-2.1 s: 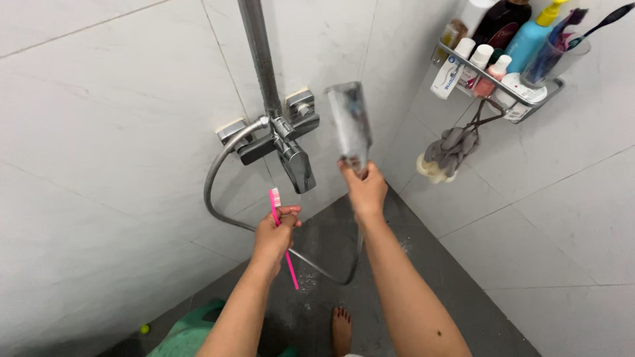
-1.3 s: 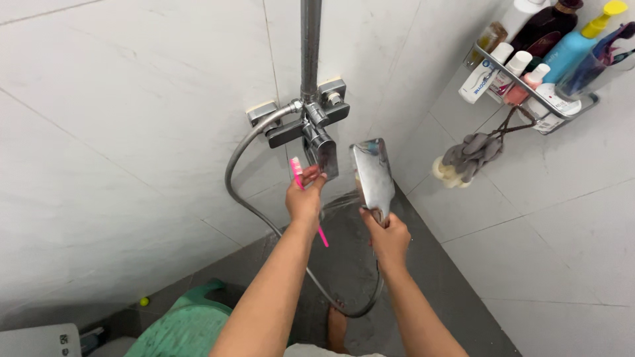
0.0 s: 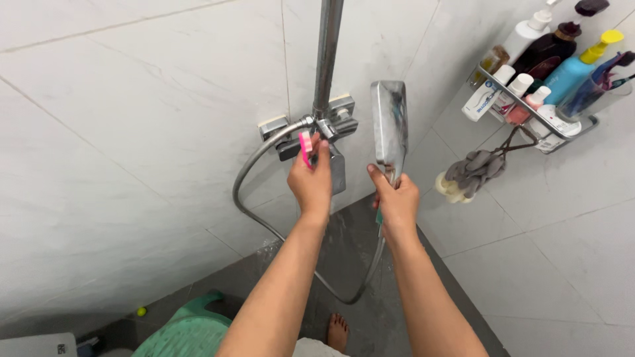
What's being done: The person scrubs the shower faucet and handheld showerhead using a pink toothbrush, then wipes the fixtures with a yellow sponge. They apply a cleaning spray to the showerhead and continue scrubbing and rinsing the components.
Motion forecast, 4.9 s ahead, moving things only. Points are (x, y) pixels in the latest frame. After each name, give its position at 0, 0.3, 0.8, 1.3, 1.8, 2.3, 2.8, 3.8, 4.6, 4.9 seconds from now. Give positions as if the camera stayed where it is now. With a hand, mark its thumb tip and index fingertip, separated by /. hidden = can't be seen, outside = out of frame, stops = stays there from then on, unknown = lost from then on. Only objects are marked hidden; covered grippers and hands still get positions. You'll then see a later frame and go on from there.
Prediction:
pink toothbrush: (307, 156) (303, 145) (288, 193) (286, 199) (307, 204) (314, 211) (307, 214) (364, 109) (375, 23) (348, 62)
chrome handheld showerhead: (390, 127) (390, 106) (373, 87) (344, 123) (411, 119) (375, 167) (374, 170) outside outside outside
left hand: (324, 144)/(316, 136) (317, 131)/(314, 116) (283, 159)/(294, 154) (279, 168)/(293, 165) (320, 177)/(317, 172) (332, 189)/(319, 185) (326, 191)/(310, 190) (411, 118)/(409, 72) outside outside
right hand: (371, 168)/(383, 185) (370, 150)/(383, 169) (359, 137)/(379, 163) (340, 167)/(358, 184) (389, 160)/(402, 185) (361, 204)/(368, 218) (360, 207)/(368, 221) outside outside outside

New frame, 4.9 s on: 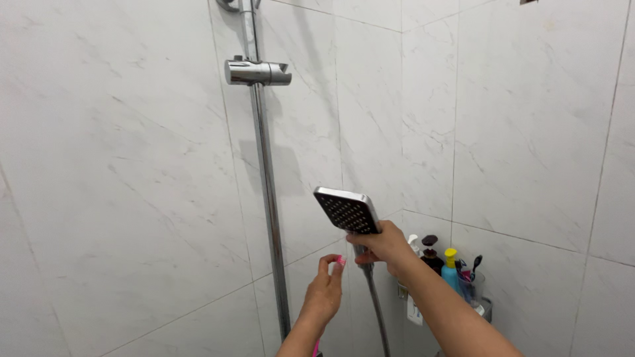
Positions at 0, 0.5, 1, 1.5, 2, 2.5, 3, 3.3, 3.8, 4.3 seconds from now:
pink toothbrush: (327, 302) (291, 281) (276, 309) (282, 316) (263, 329) outside (280, 350) outside outside outside
chrome handheld showerhead: (348, 213) (343, 242) (352, 296) (318, 325) (298, 336) outside (260, 355) stops
left hand: (340, 261)/(338, 262) (294, 279)/(305, 297) (293, 320)/(288, 302) (305, 329)/(296, 312) (284, 343)/(274, 336) outside outside outside outside outside
right hand: (349, 238)/(354, 240) (352, 267)/(356, 265) (375, 317)/(373, 312) (351, 341)/(343, 336) (337, 341)/(326, 328) (349, 349)/(341, 338) (358, 351)/(349, 335) outside outside outside

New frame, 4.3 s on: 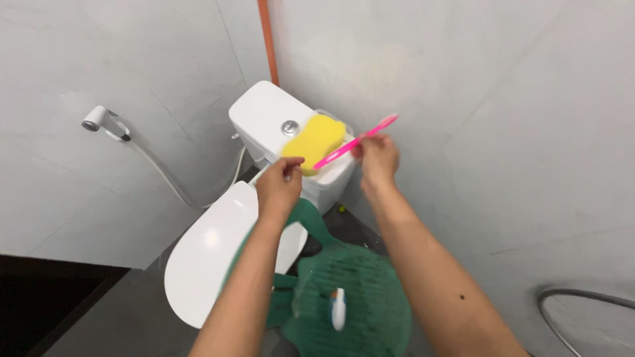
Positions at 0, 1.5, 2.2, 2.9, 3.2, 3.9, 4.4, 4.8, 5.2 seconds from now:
pink toothbrush: (355, 142) (327, 144) stops
yellow sponge: (314, 143) (306, 124) (320, 264) (483, 339) outside outside outside outside outside
blue spray bottle with white trigger: (337, 308) (337, 308) (336, 298) outside outside outside outside outside (361, 322)
left hand: (299, 172)/(300, 166) (289, 120)/(300, 131) (316, 267)/(323, 262) (510, 340)/(500, 341) outside outside outside outside (337, 353)/(331, 356)
right hand: (363, 138)/(364, 138) (323, 151)/(336, 145) (324, 311)/(342, 281) outside outside outside outside outside (367, 334)/(377, 324)

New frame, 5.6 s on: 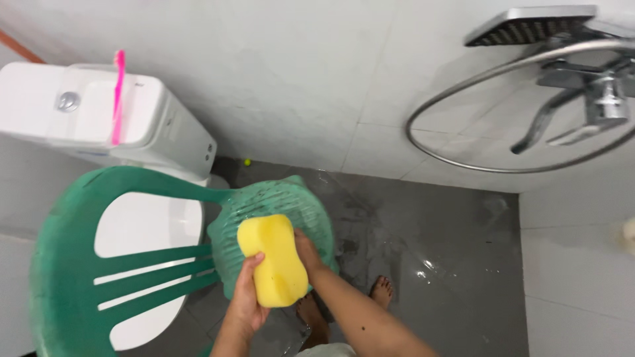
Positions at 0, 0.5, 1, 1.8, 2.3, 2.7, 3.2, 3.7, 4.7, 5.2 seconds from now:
yellow sponge: (273, 260) (362, 224) (512, 228) (526, 181) (537, 175) (535, 193) (561, 168) (545, 176) (562, 169) (551, 173)
left hand: (257, 253)/(274, 250) (347, 212)/(362, 214) (490, 155)/(492, 160) (502, 133)/(507, 153) (500, 140)/(509, 160) (497, 140)/(502, 161) (492, 144)/(506, 163) (487, 146)/(509, 164) (501, 155)/(499, 168) (521, 172)/(514, 159)
right hand: (281, 239)/(278, 235) (378, 215)/(390, 190) (514, 208)/(549, 203) (532, 171)/(562, 161) (533, 174)/(559, 163) (531, 187)/(556, 174) (549, 171)/(570, 155) (539, 177)/(552, 161) (586, 140)/(588, 129) (580, 152)/(573, 145)

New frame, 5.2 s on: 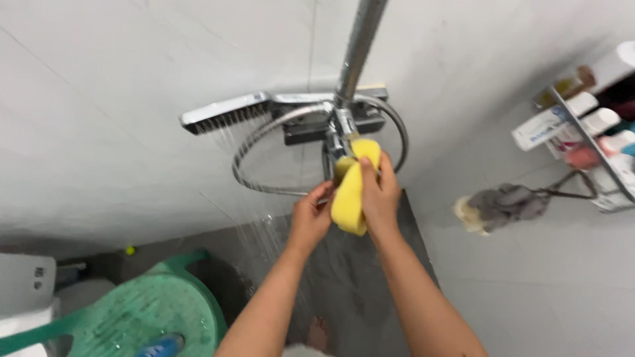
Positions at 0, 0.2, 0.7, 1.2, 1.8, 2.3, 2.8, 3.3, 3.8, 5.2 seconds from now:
yellow sponge: (355, 186) (368, 223) (441, 306) (353, 329) (347, 256) (359, 184) (354, 190) (355, 174) (346, 167) (353, 195)
chrome faucet lever: (340, 162) (350, 176) (340, 154) stops
left hand: (339, 191)/(335, 179) (344, 193)/(337, 187) (309, 266)/(312, 246) (295, 312)/(302, 296) (300, 223)/(316, 219) (324, 178)/(331, 166) (332, 165)/(323, 154) (344, 162)/(327, 154) (335, 161)/(326, 150) (333, 157)/(325, 153)
right hand: (365, 163)/(365, 155) (375, 198)/(380, 186) (451, 283)/(464, 273) (349, 313)/(369, 290) (342, 242)/(361, 220) (356, 190)/(355, 174) (356, 158)/(355, 144) (353, 147)/(347, 145) (346, 135)/(344, 137) (343, 188)/(344, 177)

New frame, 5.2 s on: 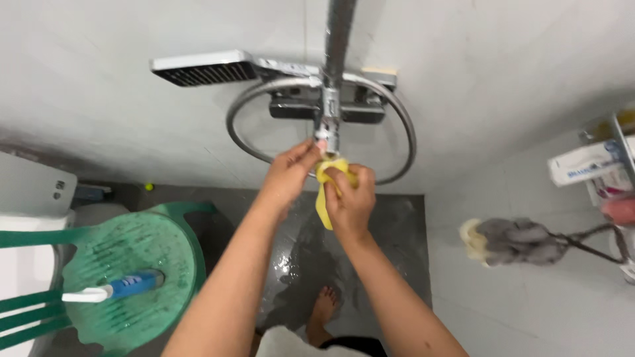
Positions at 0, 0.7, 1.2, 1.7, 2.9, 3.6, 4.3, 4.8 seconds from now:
yellow sponge: (333, 189) (334, 194) (339, 176) (345, 182) (308, 174) (317, 182) (318, 182) (301, 182)
left hand: (320, 144)/(319, 137) (319, 139)/(327, 149) (318, 166)/(317, 151) (322, 164)/(317, 156) (332, 185)/(336, 166) (317, 174)/(325, 170) (310, 181)/(315, 169) (304, 175)/(313, 169)
right hand: (327, 179)/(328, 168) (328, 180)/(328, 166) (343, 149)/(347, 140) (350, 143)/(348, 141) (307, 161)/(309, 142) (323, 174)/(321, 159) (334, 147)/(343, 144) (308, 145)/(313, 141)

